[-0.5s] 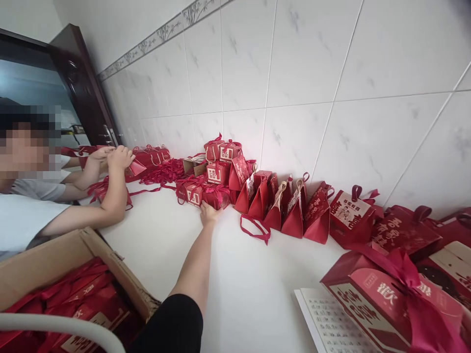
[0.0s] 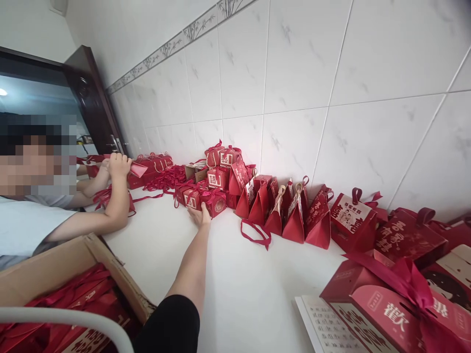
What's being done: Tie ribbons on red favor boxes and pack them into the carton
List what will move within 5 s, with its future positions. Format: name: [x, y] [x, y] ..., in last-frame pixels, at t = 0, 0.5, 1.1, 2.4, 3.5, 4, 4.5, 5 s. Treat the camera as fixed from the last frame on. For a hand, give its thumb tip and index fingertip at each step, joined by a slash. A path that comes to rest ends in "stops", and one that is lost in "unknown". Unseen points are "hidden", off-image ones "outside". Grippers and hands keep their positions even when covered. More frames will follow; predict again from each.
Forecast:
red square favor box with ribbon bow: hidden [383, 314] [364, 326] [369, 329] [365, 343] [367, 350] [360, 346] [371, 331]
left hand: [203, 203]/[188, 204] [205, 202]/[194, 203] [342, 257]/[355, 257] [346, 290]/[316, 286] [359, 307]/[366, 318] [360, 312]/[369, 324] [366, 321]/[366, 318] [354, 302]/[363, 313]

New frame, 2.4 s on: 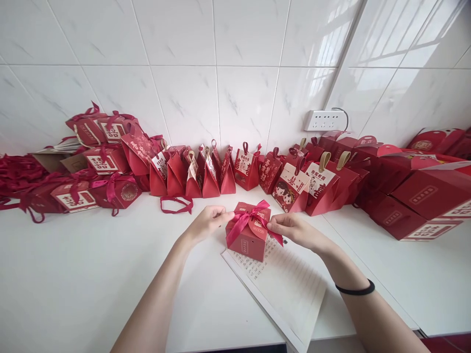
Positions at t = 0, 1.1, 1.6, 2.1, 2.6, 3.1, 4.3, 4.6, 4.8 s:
red square favor box with ribbon bow: [249, 231] [246, 241] [249, 244] [246, 244] [248, 232] [246, 235] [248, 241] stops
left hand: [237, 216]/[222, 224] [243, 222]/[248, 226] [244, 225]/[249, 229] [247, 228]/[248, 227] [242, 221]/[247, 225] [244, 224]/[248, 227] [249, 225]/[248, 226] stops
right hand: [265, 224]/[279, 237] [273, 237]/[286, 249] [269, 263]/[285, 273] unknown

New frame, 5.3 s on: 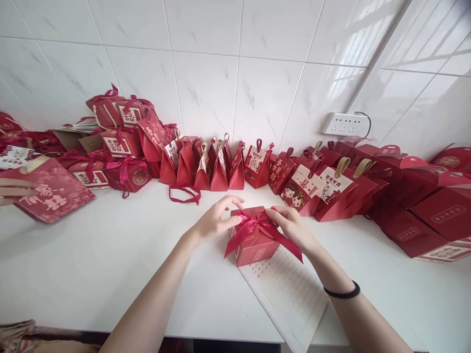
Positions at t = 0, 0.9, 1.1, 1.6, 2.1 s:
left hand: [243, 217]/[245, 212] [241, 208]/[232, 210] [238, 208]/[231, 210] [235, 209]/[225, 223] [233, 209]/[226, 223]

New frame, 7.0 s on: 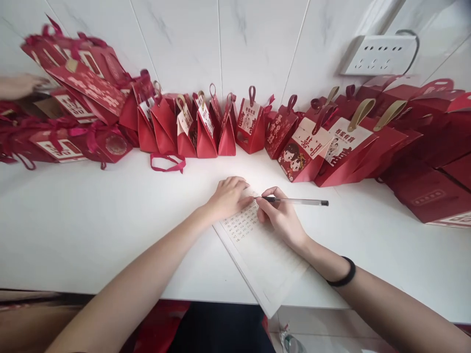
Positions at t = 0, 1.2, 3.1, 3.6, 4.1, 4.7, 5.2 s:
red favor box with gold emblem and ribbon bow: [107, 143] [107, 143] hidden hidden [98, 156] [194, 157] [238, 171]
black and clear pen: [293, 201] [288, 201] [261, 204] stops
white lined notepad with handwriting: [260, 250] [253, 256] [200, 275] stops
right hand: [257, 195]/[265, 198] [253, 214]/[263, 223] [275, 184]/[272, 184] unknown

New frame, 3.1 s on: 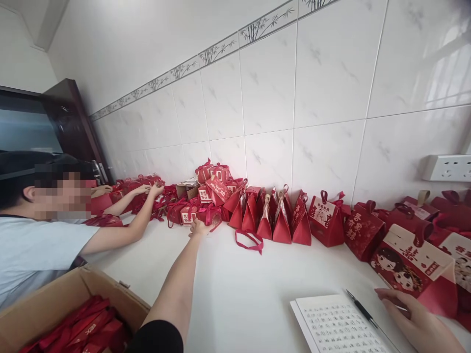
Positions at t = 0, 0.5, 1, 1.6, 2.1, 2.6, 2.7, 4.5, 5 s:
red favor box with gold emblem and ribbon bow: hidden hidden [206, 221] [279, 239] [320, 262] [310, 263] [306, 261] [307, 266] [314, 269]

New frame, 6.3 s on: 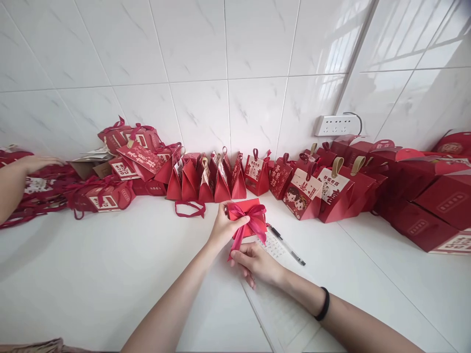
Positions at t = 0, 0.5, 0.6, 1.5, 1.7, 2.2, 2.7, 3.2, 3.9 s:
red favor box with gold emblem and ribbon bow: [247, 220] [247, 219] [247, 219] [249, 219] [250, 220] [249, 218] [252, 217] [253, 217] [259, 209]
left hand: [247, 216]/[235, 205] [247, 216]/[236, 204] [247, 217]/[236, 204] [236, 208]/[232, 218] [235, 208]/[231, 220] [234, 207]/[231, 220] [237, 210]/[232, 221] [240, 213]/[235, 221] [234, 211]/[232, 212]
right hand: [230, 251]/[232, 267] [248, 264]/[248, 278] [263, 239]/[264, 252] [262, 211]/[269, 219] [264, 210]/[271, 219] [265, 210]/[274, 219] [261, 231]/[266, 198] [258, 234]/[267, 194] [258, 224]/[279, 190]

